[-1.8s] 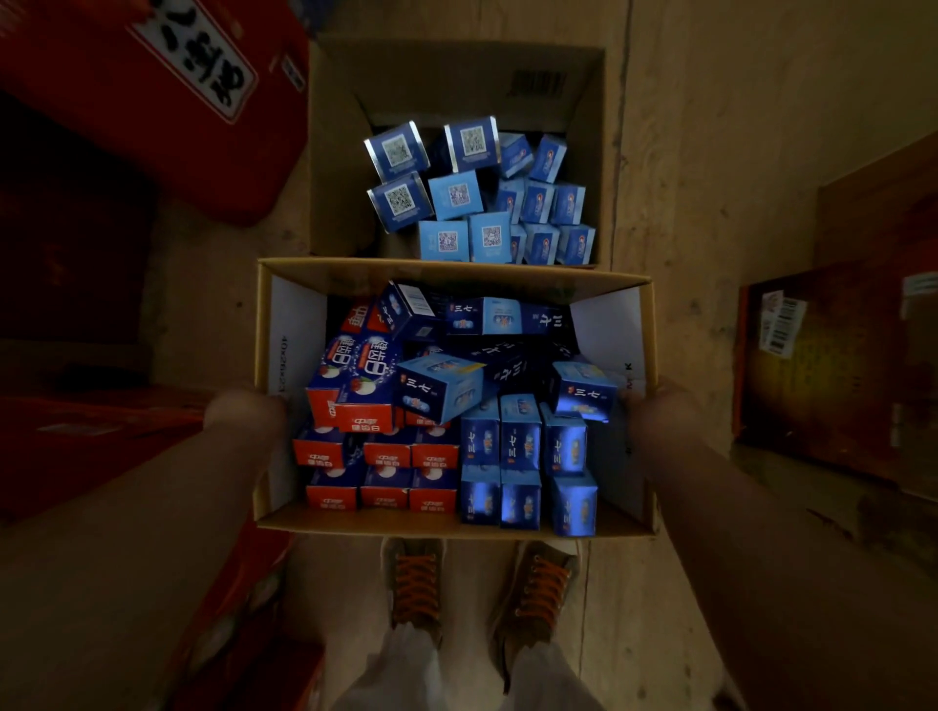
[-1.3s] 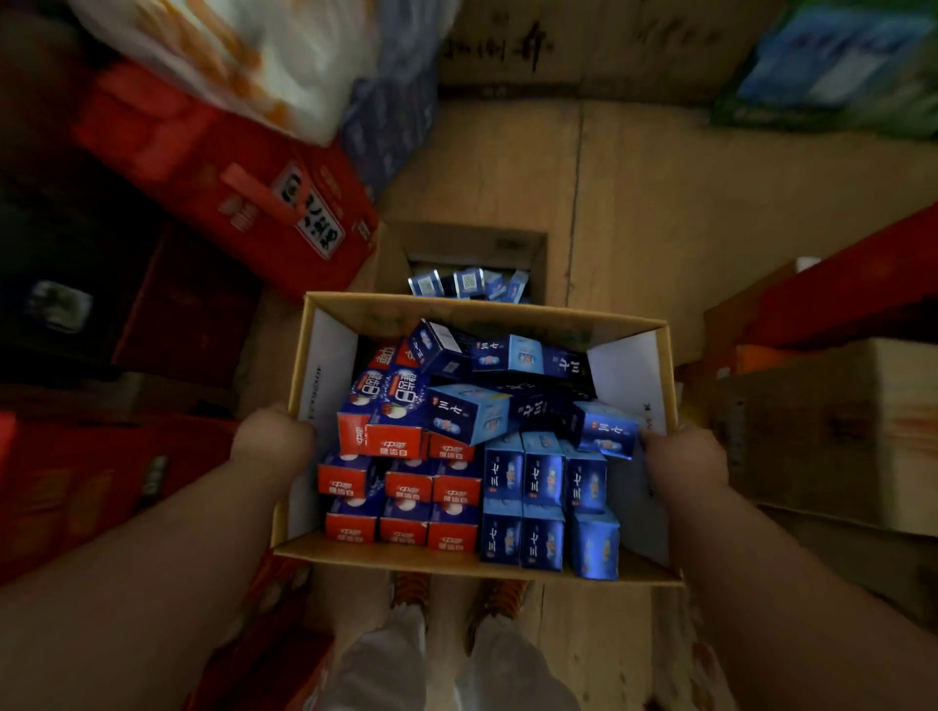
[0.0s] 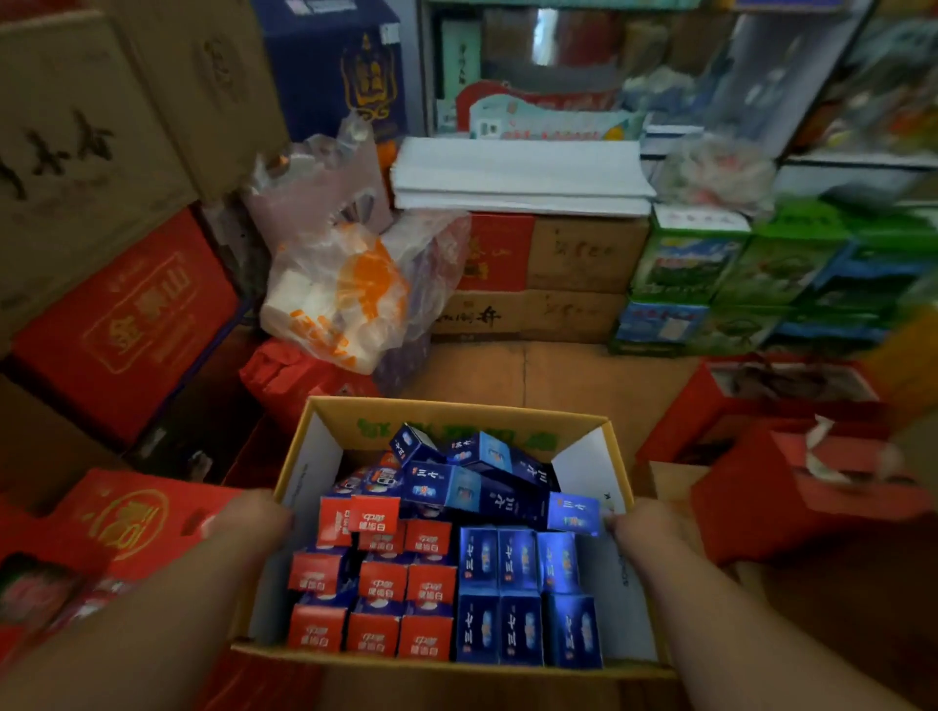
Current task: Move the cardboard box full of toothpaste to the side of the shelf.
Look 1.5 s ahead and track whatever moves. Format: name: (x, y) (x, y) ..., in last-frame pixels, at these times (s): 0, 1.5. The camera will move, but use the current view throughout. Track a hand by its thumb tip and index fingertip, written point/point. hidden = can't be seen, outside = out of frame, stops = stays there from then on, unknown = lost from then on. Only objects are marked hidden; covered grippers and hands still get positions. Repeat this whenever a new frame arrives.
cardboard box of red and blue toothpaste cartons: (456, 537) outside
left hand: (291, 508)/(281, 512) (684, 651)/(690, 623)
right hand: (611, 510)/(629, 523) outside

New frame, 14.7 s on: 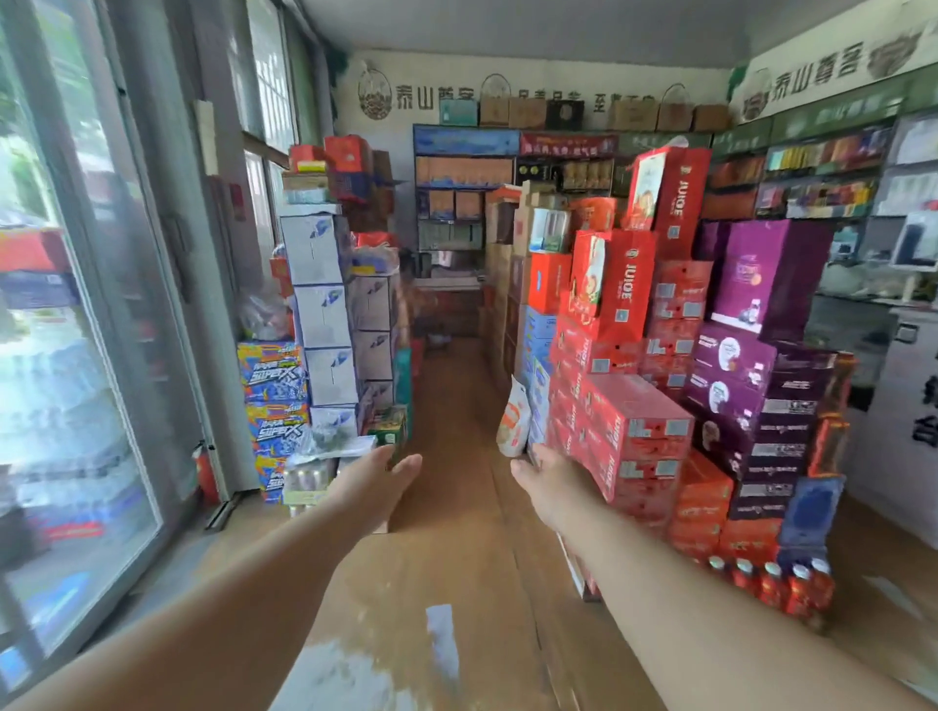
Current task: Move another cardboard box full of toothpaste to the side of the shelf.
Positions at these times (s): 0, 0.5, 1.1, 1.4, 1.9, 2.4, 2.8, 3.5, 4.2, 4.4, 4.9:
left hand: (419, 450)/(394, 443) (401, 333)/(391, 344) (448, 293)/(439, 295) (446, 282)/(438, 284) (454, 270)/(448, 272) (450, 264)/(444, 267) (444, 267)/(439, 270) (438, 270)/(434, 272) (427, 309)/(423, 313) (426, 322)/(421, 325) (423, 342)/(418, 345)
right hand: (513, 455)/(523, 444) (457, 342)/(462, 345) (478, 300)/(485, 301) (470, 288)/(475, 288) (473, 272)/(478, 272) (467, 265)/(470, 266) (463, 267)/(466, 268) (455, 273)/(458, 275) (446, 308)/(449, 311) (446, 319)/(450, 322) (450, 339)/(453, 342)

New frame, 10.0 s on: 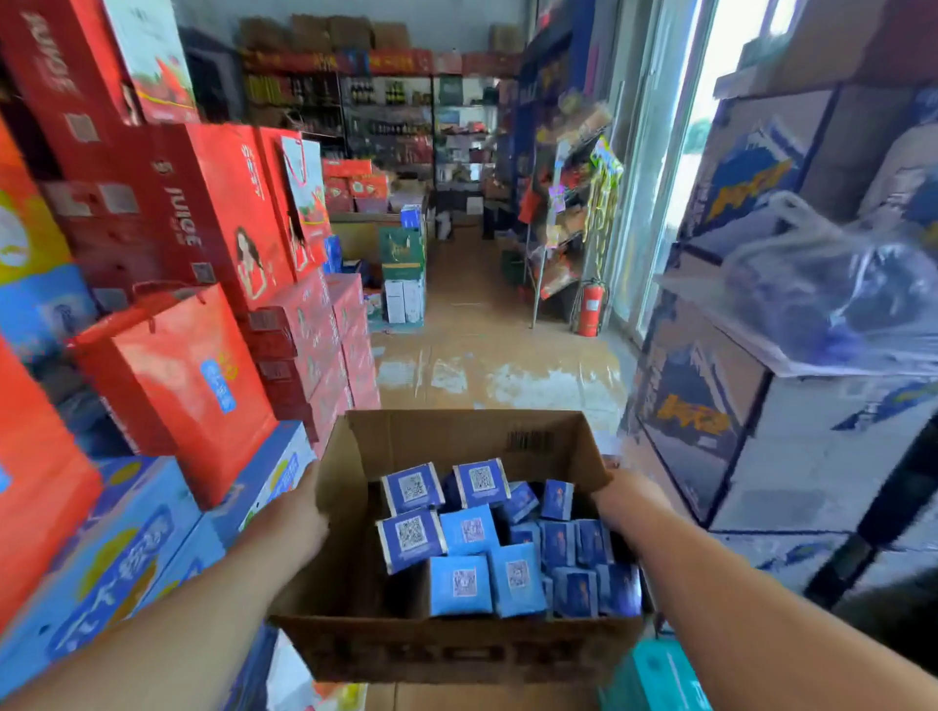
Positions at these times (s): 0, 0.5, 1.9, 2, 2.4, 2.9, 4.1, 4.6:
cardboard box of blue toothpaste cartons with QR codes: (462, 542) (447, 370) (464, 241) (464, 235) (458, 218) (463, 209) (468, 192) (465, 186)
left hand: (325, 504)/(323, 460) (372, 346)/(370, 320) (428, 231)/(426, 223) (430, 227)/(427, 221) (430, 208)/(427, 201) (441, 200)/(438, 194) (452, 184)/(450, 179) (451, 180)/(449, 175)
right hand: (603, 490)/(601, 490) (526, 347)/(525, 351) (498, 228)/(497, 230) (497, 227)/(496, 228) (482, 210)/(483, 212) (486, 200)/(488, 203) (485, 186)/(486, 187) (481, 183)/(481, 184)

